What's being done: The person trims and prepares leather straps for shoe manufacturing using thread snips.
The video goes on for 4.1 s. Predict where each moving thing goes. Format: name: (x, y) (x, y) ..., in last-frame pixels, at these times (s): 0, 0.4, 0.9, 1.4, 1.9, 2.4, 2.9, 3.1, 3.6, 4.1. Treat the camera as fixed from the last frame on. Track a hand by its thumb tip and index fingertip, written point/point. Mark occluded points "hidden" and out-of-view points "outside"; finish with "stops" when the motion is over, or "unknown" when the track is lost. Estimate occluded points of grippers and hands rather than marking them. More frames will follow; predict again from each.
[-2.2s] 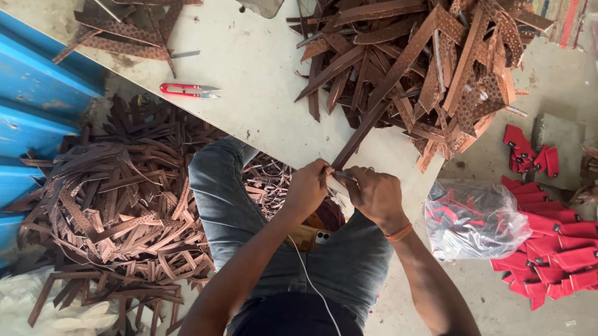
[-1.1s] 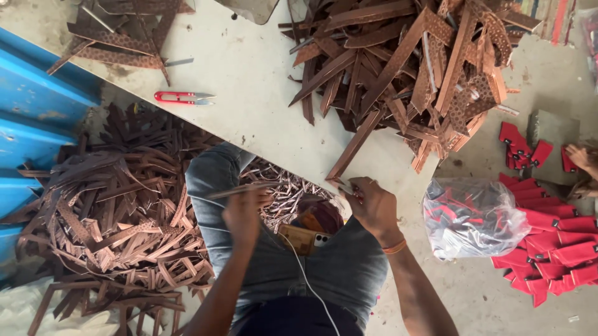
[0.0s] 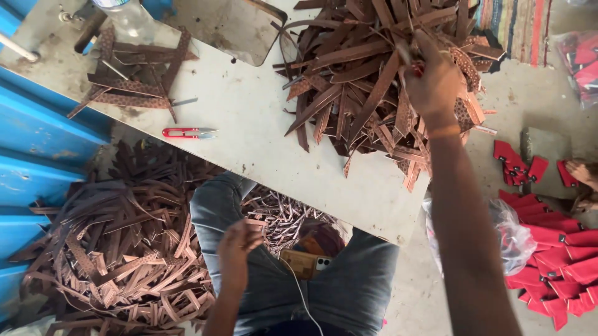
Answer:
red thread snips: (411, 62) (346, 215) (353, 223) (342, 194) (337, 204) (340, 202) (335, 197) stops
brown V-shaped leather strap: (389, 73) (325, 190) (325, 182) (326, 177) (330, 176) (333, 175) (330, 174) stops
left hand: (237, 226)/(247, 222) (277, 218)/(299, 219) (322, 188)/(315, 175) (322, 198)/(319, 187) (322, 203)/(322, 192) (321, 195)/(322, 194) (322, 201)/(322, 195) (316, 194)/(318, 191) stops
right hand: (408, 63)/(417, 46) (346, 209)/(337, 198) (352, 228)/(343, 209) (345, 196)/(342, 180) (327, 203)/(331, 200) (340, 205)/(342, 195) (335, 202)/(336, 193) stops

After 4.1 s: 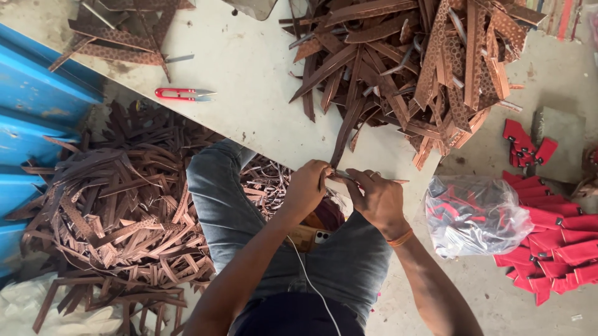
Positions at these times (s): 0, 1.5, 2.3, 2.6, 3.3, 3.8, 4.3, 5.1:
red thread snips: (346, 176) (342, 175) (350, 179) (347, 179) (346, 179) (355, 185) (395, 177) (489, 65)
brown V-shaped leather strap: (340, 149) (342, 149) (341, 150) (341, 152) (342, 153) (347, 158) (195, 178) hidden
thin leather trimming: hidden hidden hidden hidden (315, 181) (263, 174) hidden hidden
left hand: (325, 171)/(328, 166) (324, 173)/(329, 167) (320, 169)/(323, 170) (319, 169)/(323, 170) (317, 177)/(322, 171) (268, 181)/(271, 190) (197, 187)/(204, 187) (283, 199)/(290, 195)
right hand: (348, 179)/(349, 172) (348, 180)/(349, 175) (348, 179)/(351, 172) (342, 181)/(345, 175) (344, 178)/(347, 175) (349, 191)/(357, 181) (394, 179)/(393, 179) (476, 62)/(496, 55)

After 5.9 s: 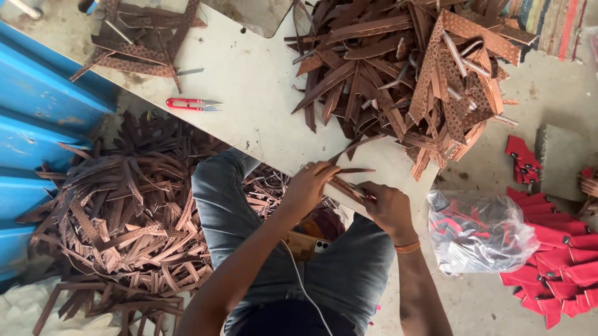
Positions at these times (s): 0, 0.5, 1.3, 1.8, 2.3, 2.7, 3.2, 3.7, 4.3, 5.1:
red thread snips: (363, 193) (357, 178) (359, 190) (352, 192) (348, 189) (349, 191) (356, 193) (361, 194) (361, 197) (361, 202)
brown V-shaped leather strap: (335, 166) (342, 162) (345, 162) (346, 164) (345, 163) (345, 164) (344, 163) (347, 161) (346, 167) (350, 169)
phone in tan case: (306, 246) (306, 246) (306, 246) (306, 246) (306, 246) (306, 246) (306, 244) (303, 234) (309, 236) (314, 233)
white cable: (305, 293) (305, 293) (305, 293) (305, 293) (305, 293) (305, 293) (305, 293) (316, 312) (330, 313) (325, 316)
left hand: (329, 182)/(336, 169) (331, 184)/(333, 170) (331, 185)/(333, 177) (332, 179)/(333, 179) (331, 178)/(332, 178) (332, 183)/(331, 181) (304, 245)/(310, 231) (308, 242)/(314, 219) (305, 248)/(312, 210) (292, 223)/(329, 208)
right hand: (366, 197)/(361, 187) (356, 180)/(359, 169) (346, 190)/(345, 184) (347, 192)/(351, 181) (347, 192)/(349, 182) (346, 191)/(348, 182) (346, 189)/(353, 178) (349, 188)/(357, 176) (351, 193)/(358, 180) (349, 200)/(363, 185)

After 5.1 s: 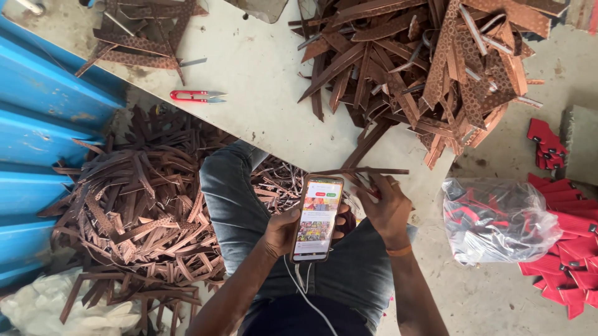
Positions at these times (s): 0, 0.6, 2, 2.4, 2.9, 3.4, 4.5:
red thread snips: (369, 188) (364, 208) (285, 314) (319, 290) (317, 283) (315, 280) (361, 228)
phone in tan case: (317, 219) (323, 221) (304, 210) (321, 217) (326, 216) (326, 222) (322, 232)
white cable: (306, 299) (309, 296) (297, 335) (228, 231) stops
left hand: (295, 210)/(335, 195) (304, 212)/(340, 205) (293, 230)/(303, 196) (321, 232)/(331, 204) (328, 231)/(340, 204) (327, 236)/(337, 209) (325, 239)/(332, 221)
right hand: (356, 187)/(371, 171) (353, 205)/(356, 189) (277, 335)/(259, 322) (307, 306)/(294, 290) (307, 295)/(296, 280) (304, 291)/(297, 275) (354, 229)/(348, 221)

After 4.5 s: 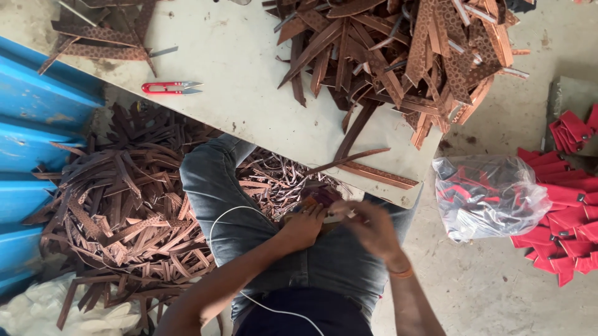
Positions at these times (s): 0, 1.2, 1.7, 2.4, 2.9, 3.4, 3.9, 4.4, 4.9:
red thread snips: (348, 216) (365, 171) (356, 166) (352, 160) (356, 163) (349, 158) (350, 160) (354, 161) (349, 158)
left hand: (316, 229)/(323, 211) (341, 170)/(342, 156) (339, 162)/(339, 156) (337, 166)/(339, 154) (338, 158)/(340, 156) (341, 162)/(338, 159) (341, 168)/(340, 158) (337, 162)/(335, 155) (334, 156)/(335, 155)
right hand: (341, 217)/(335, 209) (351, 172)/(357, 161) (356, 168)/(358, 156) (356, 165)/(358, 155) (358, 166)/(360, 156) (354, 161)/(355, 152) (354, 162)/(355, 152) (359, 163)/(360, 154) (356, 164)/(356, 158)

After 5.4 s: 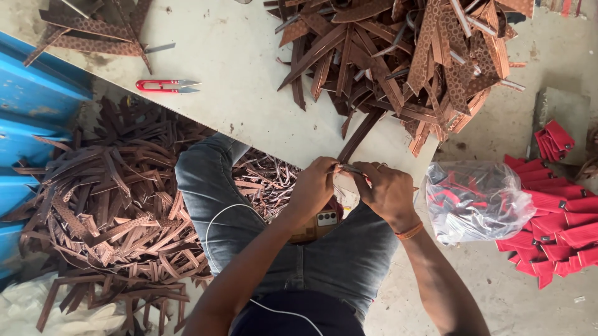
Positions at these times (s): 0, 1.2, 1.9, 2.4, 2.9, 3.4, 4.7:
red thread snips: (353, 170) (354, 174) (351, 173) (352, 174) (350, 171) (358, 175) (477, 54)
brown dotted leather strap: (424, 43) (424, 43) (424, 43) (424, 43) (424, 43) (424, 43) outside
thin leather trimming: hidden hidden (316, 167) (316, 167) (312, 166) (242, 175) hidden
left hand: (334, 170)/(335, 164) (329, 168)/(330, 166) (323, 163)/(326, 166) (325, 164)/(328, 167) (326, 165)/(329, 169) (258, 174)/(265, 174) (243, 182)/(252, 176)
right hand: (353, 172)/(358, 168) (352, 175)/(358, 169) (352, 175)/(354, 167) (349, 175)/(355, 169) (348, 172)/(354, 167) (349, 178)/(359, 166) (455, 49)/(475, 27)

